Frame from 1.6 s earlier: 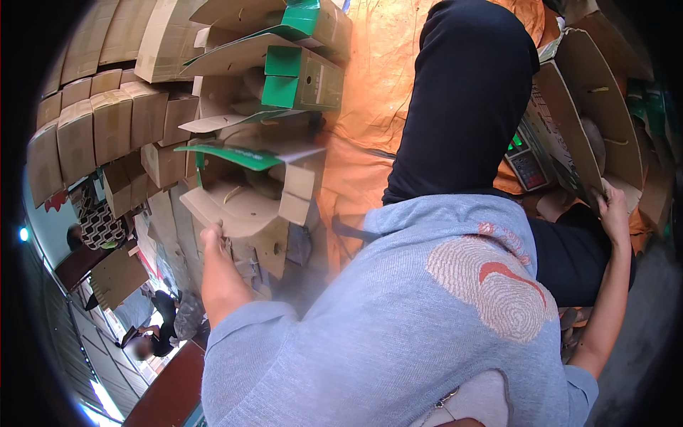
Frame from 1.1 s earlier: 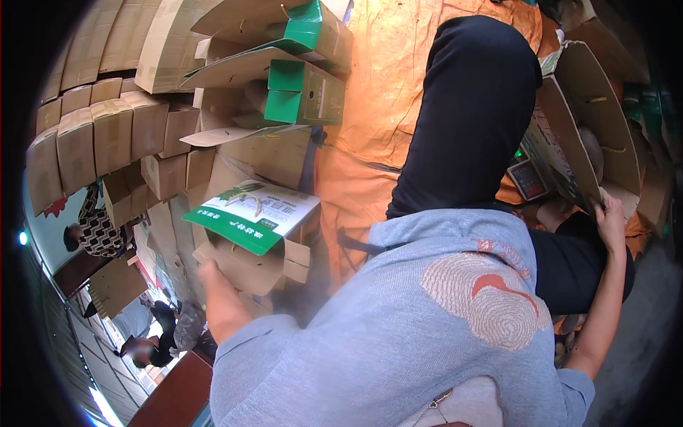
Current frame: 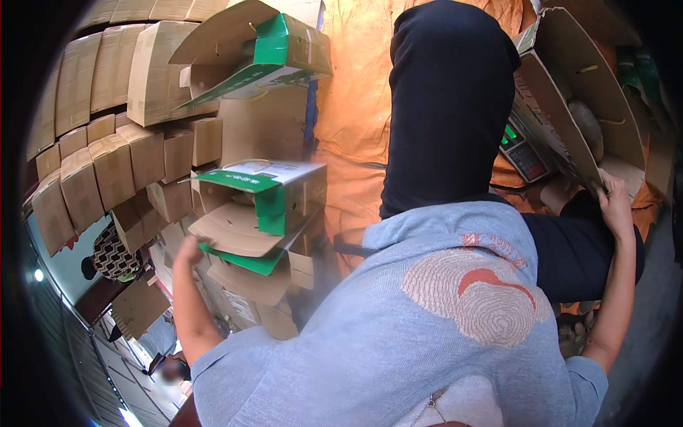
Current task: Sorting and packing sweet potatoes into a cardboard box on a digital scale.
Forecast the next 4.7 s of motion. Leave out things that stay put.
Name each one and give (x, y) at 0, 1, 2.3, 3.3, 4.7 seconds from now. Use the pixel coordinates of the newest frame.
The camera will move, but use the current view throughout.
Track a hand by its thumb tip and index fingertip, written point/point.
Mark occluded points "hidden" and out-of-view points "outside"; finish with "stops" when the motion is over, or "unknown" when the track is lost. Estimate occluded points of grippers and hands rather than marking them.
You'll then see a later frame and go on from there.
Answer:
green and white cardboard box: (261, 203) (164, 176) (164, 176) (164, 176) hidden
green and white cardboard box: (256, 56) (260, 137) (226, 118) stops
cardboard box of sweet potatoes: (576, 107) (576, 107) (580, 61) (246, 93) (239, 71)
left hand: (196, 244)/(205, 231) (204, 180)/(210, 174) outside (195, 57)/(198, 59) unknown
right hand: (603, 189)/(599, 167) (600, 189)/(597, 169) (643, 159)/(641, 155) (297, 70)/(293, 71) unknown

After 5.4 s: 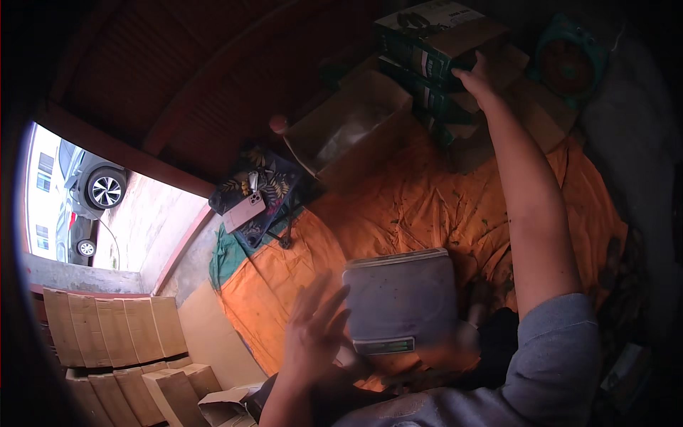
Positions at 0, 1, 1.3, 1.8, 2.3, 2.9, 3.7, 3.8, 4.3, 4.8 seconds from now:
printed cardboard box with green flaps: (440, 41) (455, 90) (461, 106) (413, 237) (394, 288) (390, 307) (395, 313) stops
small greenish sweet potato: hidden hidden hidden hidden hidden hidden (528, 415) (528, 415) (509, 399) (504, 402)
left hand: (345, 313)/(346, 289) (360, 335)/(362, 313) (325, 339)/(323, 320) (254, 345)/(245, 332) (253, 344)/(246, 333) (294, 324)/(287, 303) (223, 312)/(220, 295) (219, 311)/(217, 296) (224, 342)/(220, 331) (220, 338)/(219, 327)
right hand: (454, 68)/(478, 49) (479, 115)/(482, 121) (483, 121)/(482, 109) (478, 317)/(469, 309) (449, 356)/(437, 352) (451, 360)/(439, 352) (580, 355)/(583, 347) (564, 359)/(566, 352) (506, 410)/(521, 399) (506, 411)/(521, 398)

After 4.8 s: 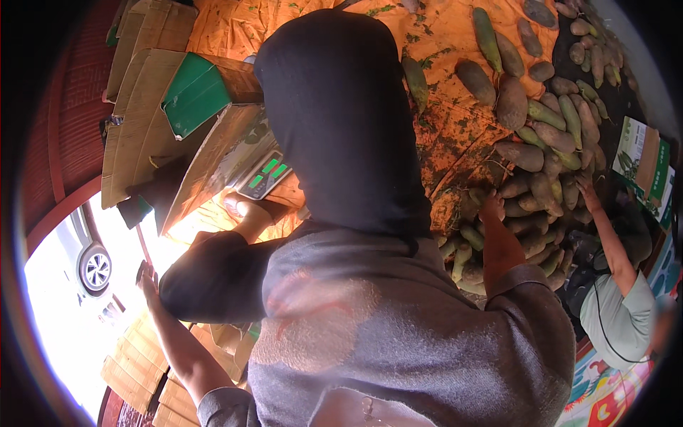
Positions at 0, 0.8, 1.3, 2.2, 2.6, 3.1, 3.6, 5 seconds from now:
small greenish sweet potato: (477, 200) (486, 148) (492, 64) hidden hidden hidden hidden hidden
long greenish sweet potato: (415, 82) (415, 82) (415, 82) (415, 82) (415, 82) (415, 82) (415, 82) (509, 56)
left hand: (145, 263)/(143, 257) (115, 247)/(116, 239) (105, 197)/(96, 188) (110, 211)/(113, 208) (114, 196)/(112, 187) (114, 195)/(115, 187) (105, 226)/(98, 219) (89, 204)/(84, 194)
right hand: (483, 211)/(496, 189) (462, 167)/(478, 153) (501, 71)/(522, 56) (206, 164)/(202, 162) (169, 198)/(168, 190) (484, 67)/(484, 54) (459, 101)/(467, 94) (503, 75)/(511, 63)

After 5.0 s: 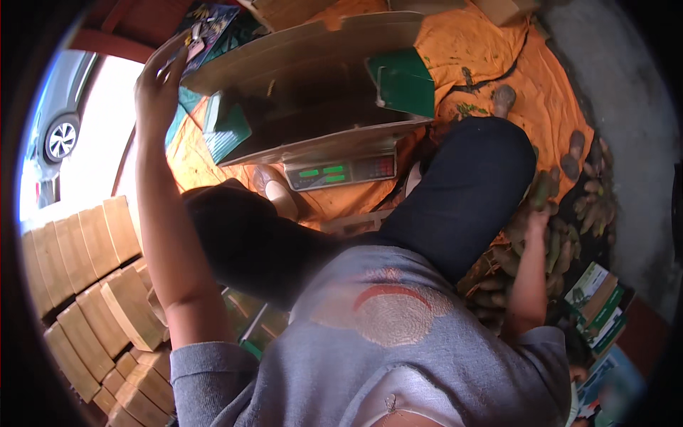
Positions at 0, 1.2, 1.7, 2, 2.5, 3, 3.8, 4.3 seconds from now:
plump dark sweet potato: (505, 193) (505, 193) (505, 193) (505, 193) (503, 186) (490, 193) (468, 197) (528, 188)
left hand: (186, 51)/(185, 37) (220, 77)/(226, 64) (170, 53)/(172, 37) (132, 92)/(145, 83) (109, 157)/(112, 149) (138, 171)/(130, 161) (131, 168)/(130, 153) (166, 66)/(167, 45)
right hand: (533, 201)/(541, 196) (353, 65)/(345, 58) (477, 239)/(485, 221) (457, 233)/(455, 227) (506, 194)/(516, 186) (485, 200)/(502, 187) (463, 214)/(481, 195) (518, 195)/(541, 186)

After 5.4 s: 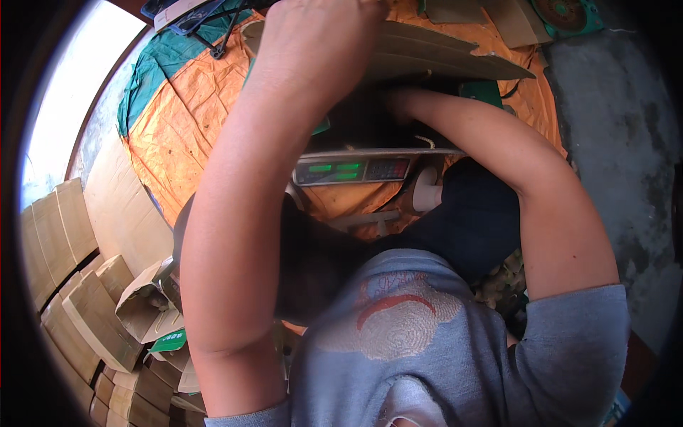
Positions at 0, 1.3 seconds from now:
left hand: (355, 43)/(356, 28) (139, 62)/(137, 40)
right hand: (395, 122)/(378, 105) (468, 218)/(466, 214)

